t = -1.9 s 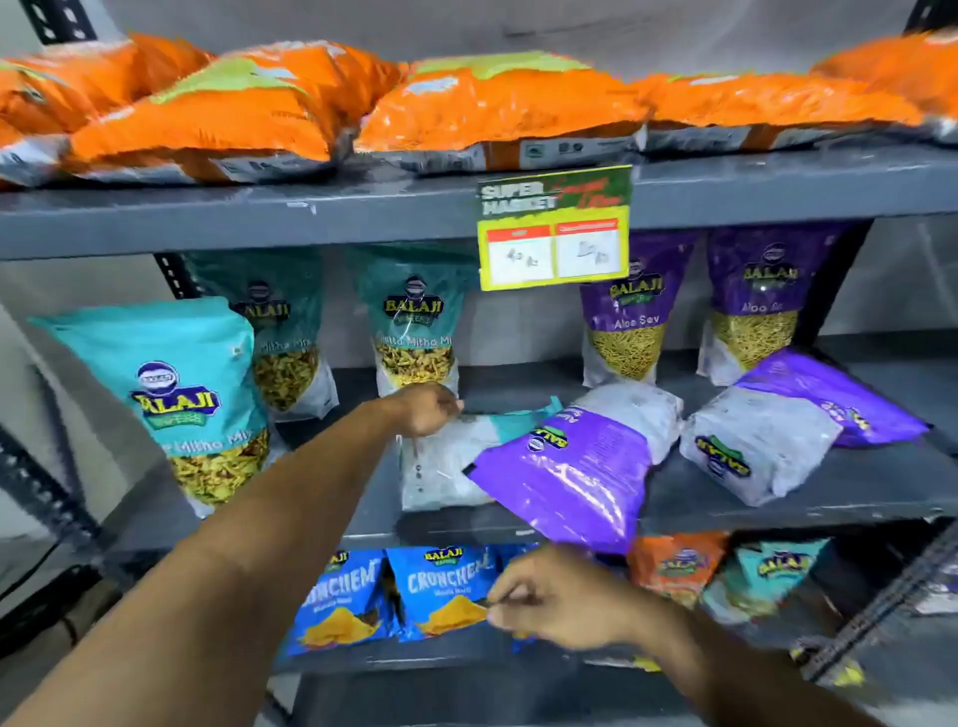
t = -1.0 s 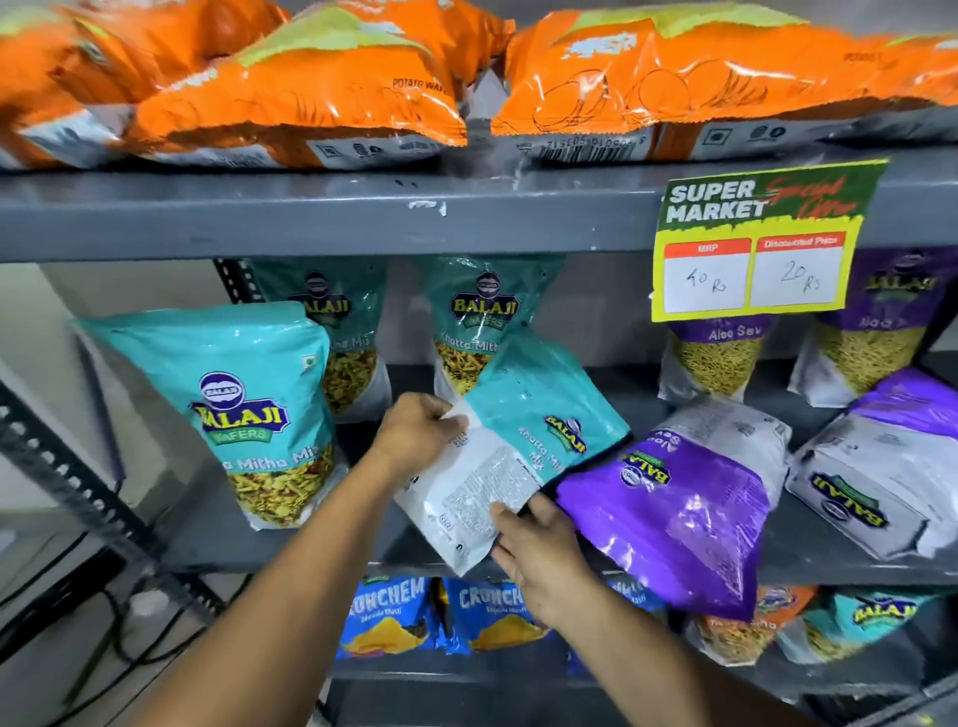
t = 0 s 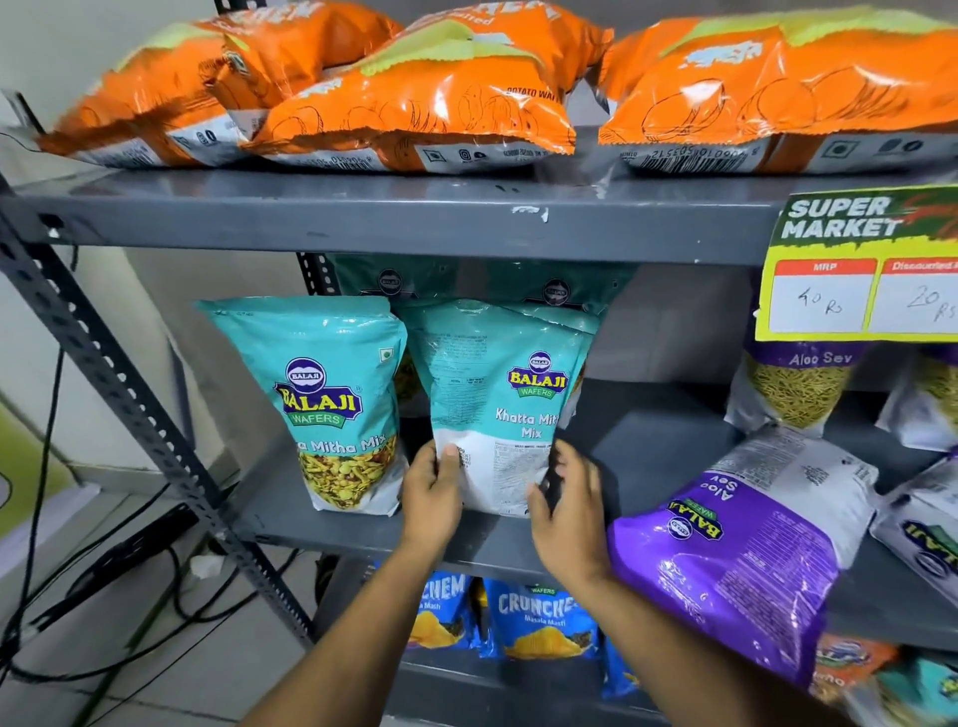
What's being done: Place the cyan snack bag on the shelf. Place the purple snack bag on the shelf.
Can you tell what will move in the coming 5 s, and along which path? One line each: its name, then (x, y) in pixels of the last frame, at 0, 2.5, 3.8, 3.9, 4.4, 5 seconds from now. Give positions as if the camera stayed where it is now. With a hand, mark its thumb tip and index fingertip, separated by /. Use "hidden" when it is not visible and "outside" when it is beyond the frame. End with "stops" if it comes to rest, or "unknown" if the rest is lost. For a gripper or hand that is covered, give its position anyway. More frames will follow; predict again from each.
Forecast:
cyan Balaji snack bag: (498, 405) (470, 430) stops
purple Aloo Sev snack bag: (753, 540) (745, 554) (817, 422) (792, 430) (761, 426) (745, 420)
left hand: (452, 446)/(462, 439) (823, 571)/(878, 598) (789, 518)/(835, 505) (750, 502)/(763, 468) (789, 483)/(704, 424) outside
right hand: (534, 494)/(547, 452) (758, 471)/(742, 470) (756, 530)/(824, 488) (774, 528)/(816, 489) (803, 511)/(801, 462) outside

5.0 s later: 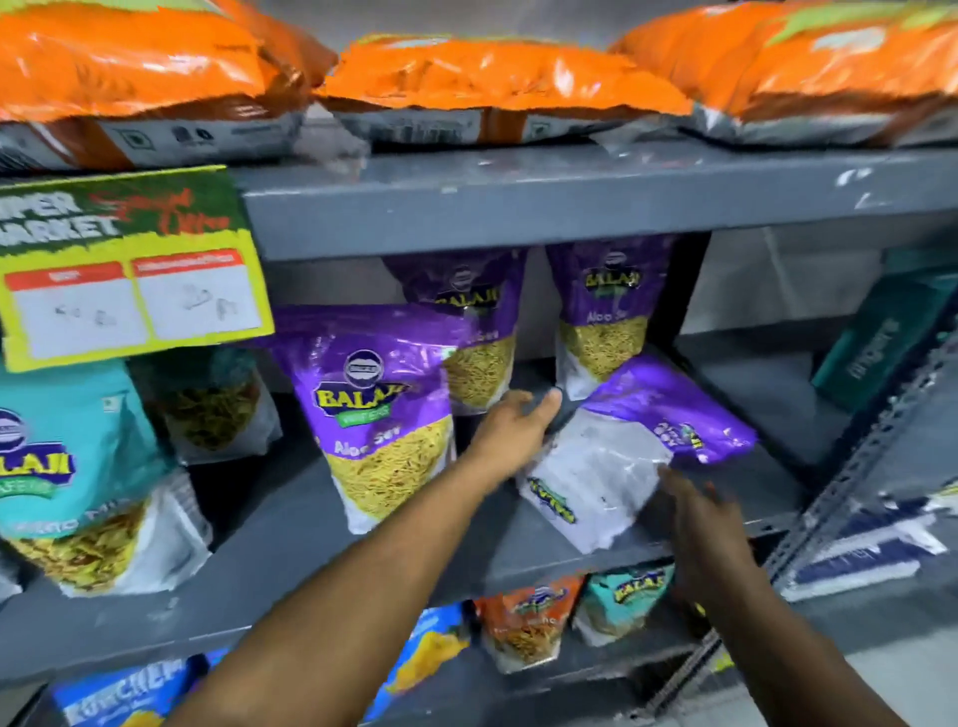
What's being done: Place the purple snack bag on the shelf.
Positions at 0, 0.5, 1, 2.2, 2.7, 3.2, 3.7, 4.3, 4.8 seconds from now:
purple Aloo Sev snack bag: (374, 412) (374, 412) (374, 412) (374, 412) (374, 412) (374, 412) (374, 412) (424, 410) (513, 397)
purple Aloo Sev snack bag: (629, 447) (721, 372) (685, 378) (644, 376) (713, 365) (724, 367) (699, 370) stops
left hand: (562, 390)/(553, 417) (618, 442)/(600, 413) (637, 452)/(598, 401) (620, 469)/(582, 419) (707, 456)/(656, 412) (683, 309)/(675, 291) (632, 331)/(617, 317) (360, 411)/(403, 410) (437, 360)/(443, 372)
right hand: (655, 469)/(660, 473) (671, 459)/(665, 424) (672, 465)/(682, 426) (650, 483)/(641, 431) (738, 409)/(706, 407) (684, 476)/(701, 391) (690, 475)/(737, 405) (473, 516)/(479, 444) (531, 500)/(544, 435)

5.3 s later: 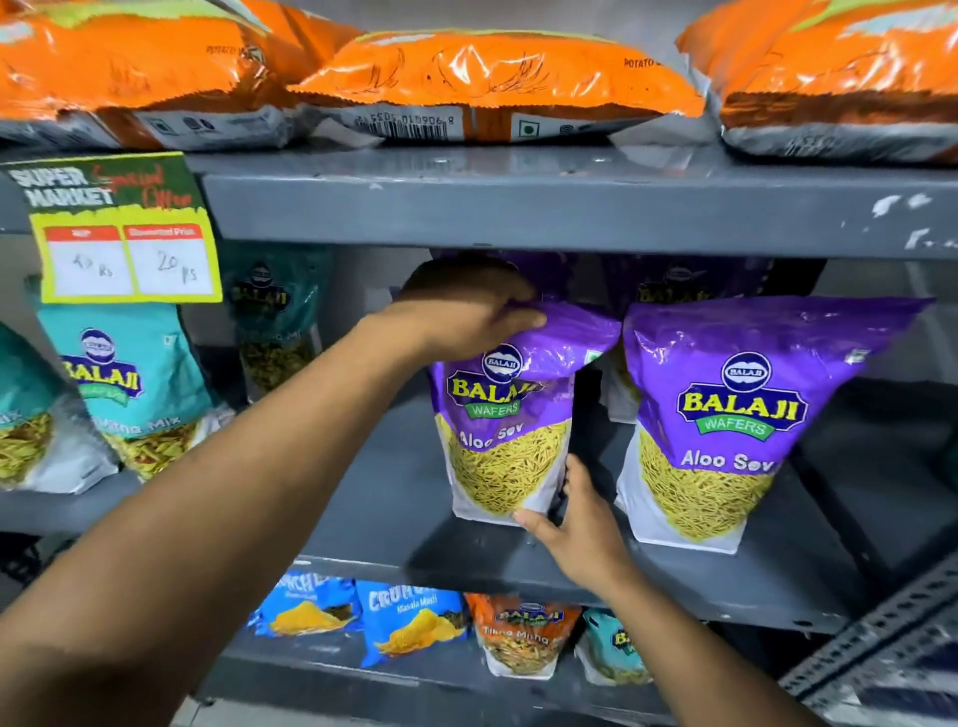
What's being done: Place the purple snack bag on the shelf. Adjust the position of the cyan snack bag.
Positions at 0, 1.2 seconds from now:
cyan Balaji snack bag: (132, 390) (43, 389)
purple Aloo Sev snack bag: (506, 408) (335, 398)
left hand: (546, 309)/(527, 302) (167, 504)/(146, 418)
right hand: (513, 512)/(552, 453) (83, 314)/(103, 272)

